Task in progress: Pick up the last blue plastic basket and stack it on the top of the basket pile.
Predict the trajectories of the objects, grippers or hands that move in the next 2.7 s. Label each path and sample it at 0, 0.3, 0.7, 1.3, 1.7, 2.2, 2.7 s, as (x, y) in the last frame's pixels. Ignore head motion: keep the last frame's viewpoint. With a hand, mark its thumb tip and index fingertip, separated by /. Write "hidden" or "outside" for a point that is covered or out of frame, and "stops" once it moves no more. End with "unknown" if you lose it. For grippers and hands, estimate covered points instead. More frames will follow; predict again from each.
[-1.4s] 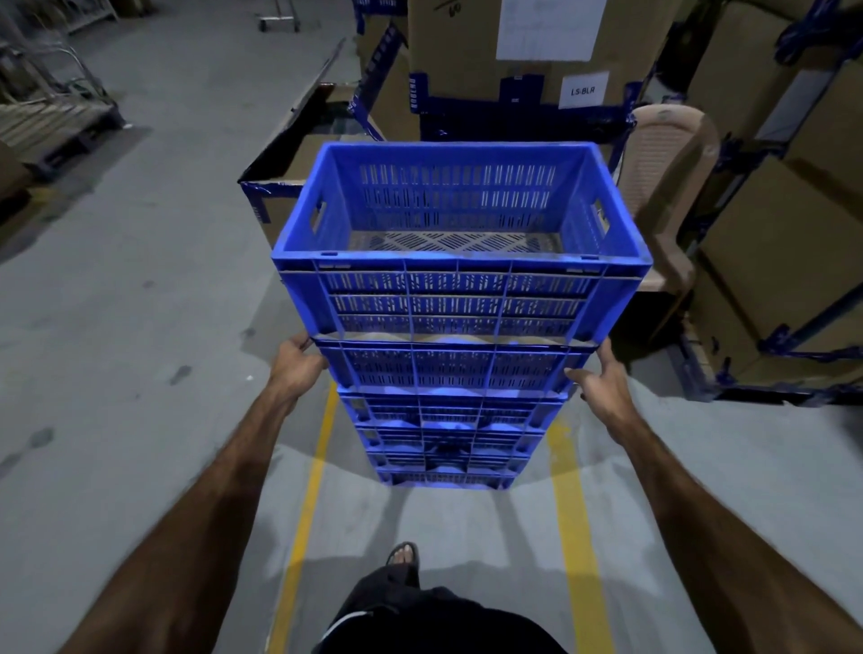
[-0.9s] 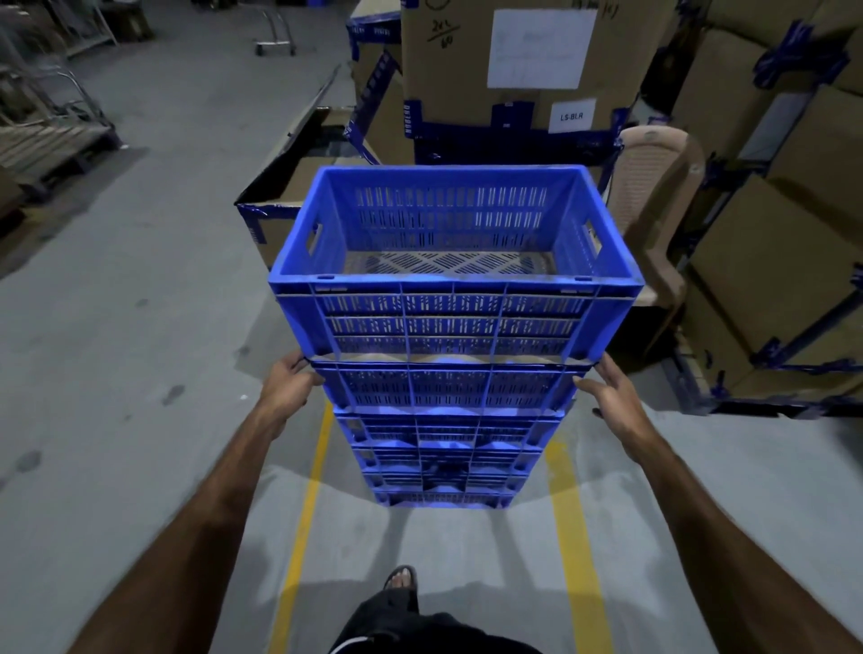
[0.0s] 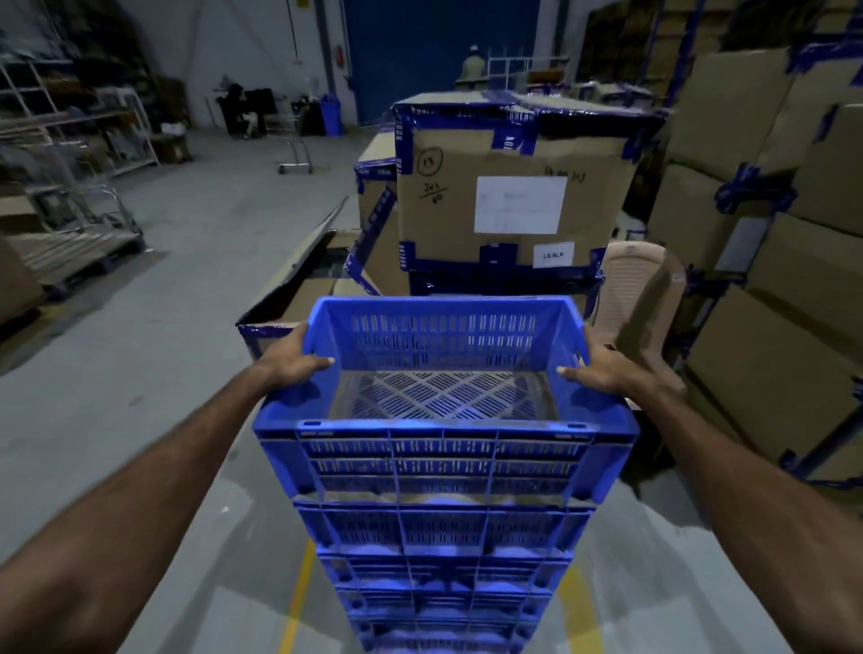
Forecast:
left hand: (334, 362)/(317, 339) (334, 372)/(308, 317) (328, 380)/(308, 317) (383, 338)/(372, 292) (455, 320)/(442, 297) (457, 310)/(434, 301) (459, 309)/(436, 301)
right hand: (559, 371)/(577, 328) (562, 371)/(580, 320) (557, 365)/(578, 317) (470, 365)/(484, 366) (389, 401)/(409, 424) (391, 407)/(417, 412) (387, 411)/(417, 410)

